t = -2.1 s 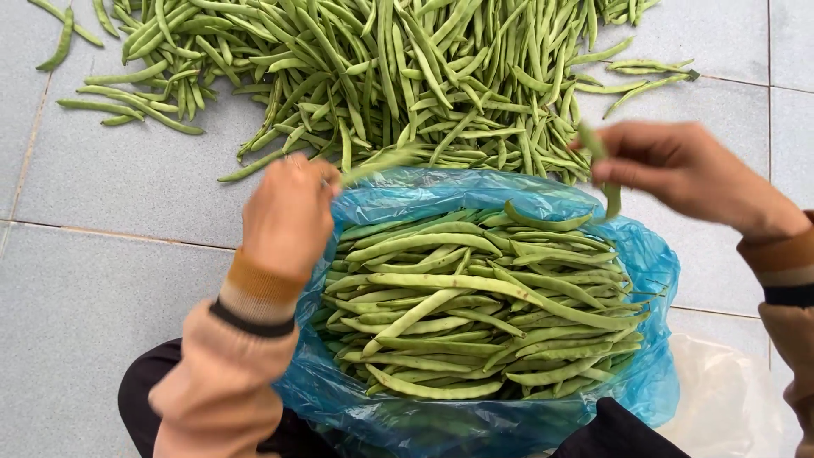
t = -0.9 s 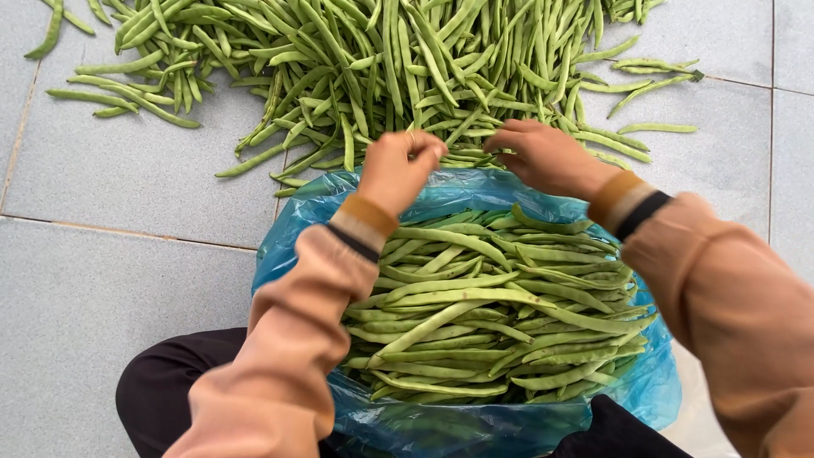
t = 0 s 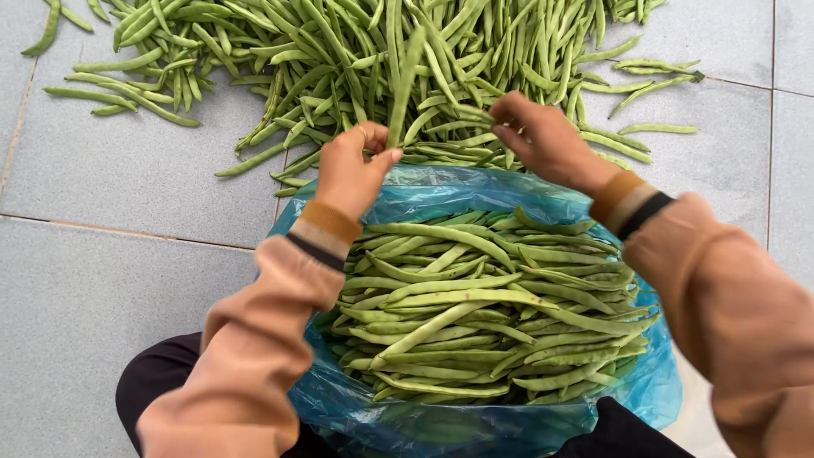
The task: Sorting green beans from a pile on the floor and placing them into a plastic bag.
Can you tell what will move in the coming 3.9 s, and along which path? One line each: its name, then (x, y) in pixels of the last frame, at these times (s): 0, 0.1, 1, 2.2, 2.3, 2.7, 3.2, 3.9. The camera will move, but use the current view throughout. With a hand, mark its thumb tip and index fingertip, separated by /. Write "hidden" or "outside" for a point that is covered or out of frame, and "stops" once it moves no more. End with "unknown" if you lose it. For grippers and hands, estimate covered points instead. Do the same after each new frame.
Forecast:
long flat green bean: (406, 87) (429, 122) hidden (436, 264) (436, 264) hidden hidden hidden
slender green bean: (476, 113) (499, 111) hidden hidden hidden hidden hidden hidden
pale green bean: hidden hidden hidden (441, 121) (418, 129) (446, 268) (440, 273) (440, 245)
curved green bean: hidden hidden hidden (471, 137) (490, 142) (533, 281) (522, 283) (530, 280)
left hand: (396, 156)/(392, 147) (403, 185)/(403, 163) (453, 259)/(463, 248) (422, 128)/(420, 128) (397, 130)/(400, 128) (407, 263)/(415, 253) (379, 285)/(395, 268) (435, 147)/(434, 145)
right hand: (496, 133)/(495, 119) (525, 142)/(524, 125) (575, 257)/(566, 250) (508, 140)/(503, 132) (531, 145)/(526, 134) (583, 295)/(572, 290) (572, 309)/(547, 284) (547, 166)/(540, 156)

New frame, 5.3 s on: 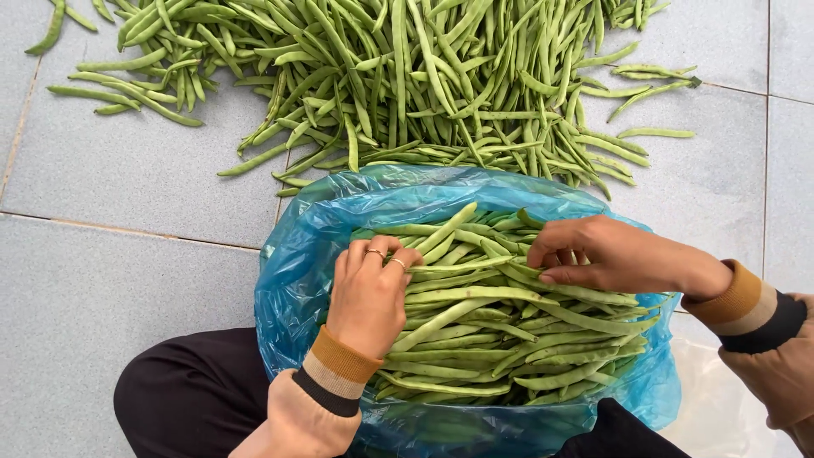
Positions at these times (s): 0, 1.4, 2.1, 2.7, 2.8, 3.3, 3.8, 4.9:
light green bean: hidden (470, 112) (468, 262) (453, 277) (453, 277) (453, 277) (453, 277) hidden
green bean pod: hidden (489, 115) (546, 276) hidden hidden hidden hidden hidden
long green bean: hidden hidden hidden hidden hidden hidden (459, 138) (576, 340)
left hand: (402, 276)/(418, 259) (487, 123)/(485, 120) (424, 272)/(443, 262) (432, 254)/(440, 231) (425, 208)/(434, 190) (414, 156)/(412, 134) (395, 144)/(405, 126) (485, 324)/(483, 312)
right hand: (546, 282)/(538, 274) (487, 97)/(474, 90) (587, 281)/(566, 276) (562, 296)/(558, 284) (538, 230)/(530, 225) (470, 158)/(474, 129) (492, 152)/(484, 135) (649, 334)/(650, 329)

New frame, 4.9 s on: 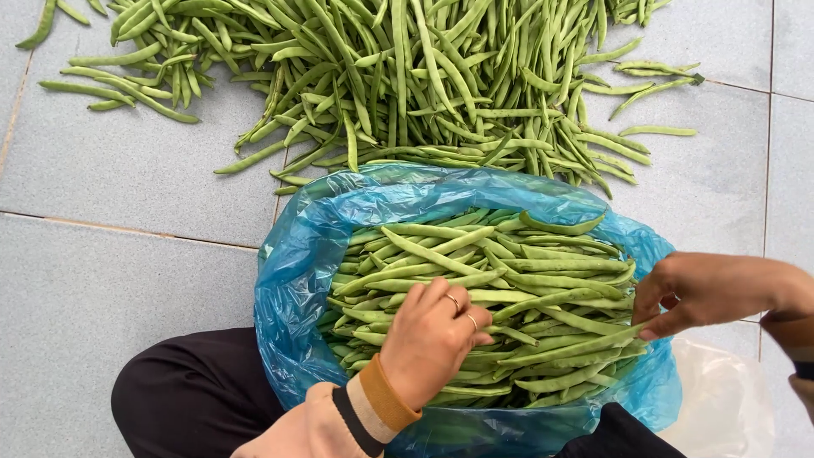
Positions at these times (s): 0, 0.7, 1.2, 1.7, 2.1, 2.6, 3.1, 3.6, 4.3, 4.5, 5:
long arched green bean: hidden hidden (403, 61) (414, 97) (462, 318) (463, 331) stops
curved green bean: hidden hidden (487, 143) (568, 160) (582, 324) (582, 322) (595, 322) (595, 322) hidden hidden hidden
smooth light green bean: (351, 140) (351, 140) (351, 140) (351, 140) (351, 140) (351, 140) (350, 131) (349, 125) (492, 353) (461, 351) (461, 351)
broad green bean: hidden hidden hidden hidden hidden hidden hidden (534, 144) (575, 349) (578, 381) (578, 381)
left hand: (485, 332)/(483, 320) (464, 212)/(465, 213) (421, 102)/(425, 102) (378, 167)/(382, 133) (394, 342)/(407, 321) (403, 344)/(402, 307) (365, 152)/(338, 129) (352, 150)/(351, 145) (457, 350)/(463, 340) (463, 262)/(459, 255) (442, 98)/(459, 64)
right hand: (648, 343)/(649, 338) (520, 162)/(505, 149) (493, 160)/(483, 149) (589, 181)/(585, 170) (628, 364)/(636, 355) (612, 352)/(599, 325) (532, 149)/(525, 134) (531, 156)/(526, 149) (634, 355)/(617, 334) (612, 210)/(601, 201) (520, 129)/(509, 97)

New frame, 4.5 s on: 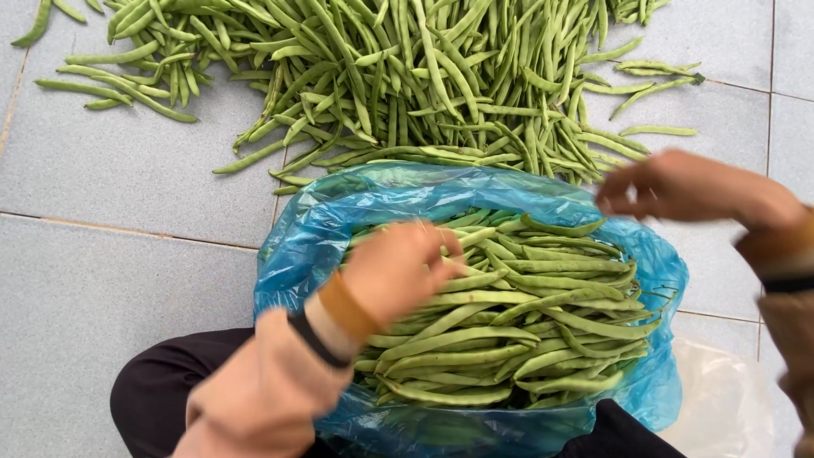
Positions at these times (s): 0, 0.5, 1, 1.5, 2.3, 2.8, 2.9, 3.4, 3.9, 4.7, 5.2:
long pale green bean: hidden hidden (381, 82) (479, 325) (438, 344) (438, 344) (438, 344) (438, 344) hidden hidden hidden
long green bean: hidden hidden (522, 125) (527, 356) (561, 339) (561, 339) (561, 339) (561, 339) hidden hidden hidden
flat green bean: hidden hidden hidden hidden hidden hidden (428, 101) (448, 251) (461, 324) (467, 322) (467, 322)
green bean pod: hidden hidden hidden hidden hidden hidden (473, 111) (608, 271) (553, 346) hidden hidden
pale green bean: hidden hidden hidden hidden hidden hidden hidden (445, 100) (445, 100) (464, 92) (526, 141)
left hand: (461, 265)/(456, 258) (439, 101)/(457, 67) (433, 104)/(454, 92) (457, 332)/(481, 311) (425, 115)/(438, 110) (447, 109)/(442, 110) (453, 109)/(441, 112) (434, 255)/(431, 260) (431, 347)/(436, 333) (447, 126)/(449, 127) (487, 150)/(511, 147)
right hand: (609, 213)/(598, 204) (516, 132)/(506, 100) (545, 141)/(543, 136) (569, 353)/(555, 347) (503, 144)/(493, 131) (490, 137)/(482, 140) (498, 119)/(491, 123) (629, 290)/(623, 289) (592, 350)/(561, 343) (485, 157)/(477, 147) (493, 161)/(499, 154)

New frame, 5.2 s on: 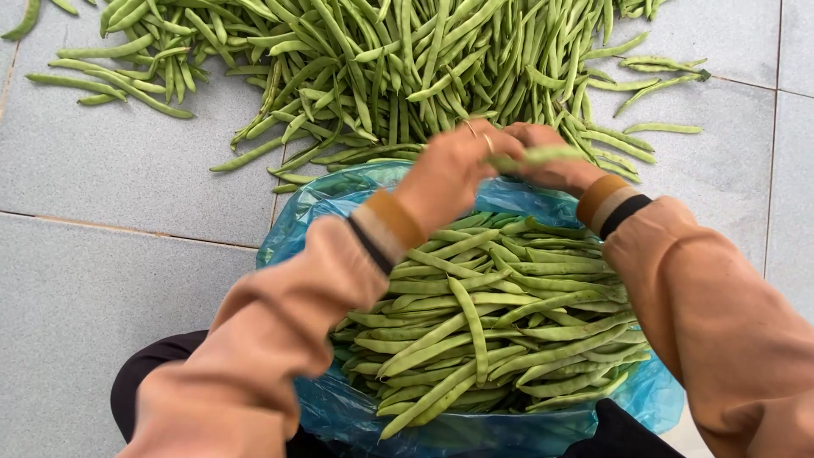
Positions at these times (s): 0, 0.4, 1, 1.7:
pale green bean: (534, 156) (496, 328) hidden hidden
dark green bean: hidden (599, 149) (566, 267) hidden
left hand: (491, 159)/(516, 157) (450, 349)/(473, 322) (419, 279)/(440, 261) (423, 97)/(425, 76)
right hand: (495, 166)/(501, 158) (611, 192)/(607, 176) (599, 279)/(585, 268) (478, 162)/(471, 151)

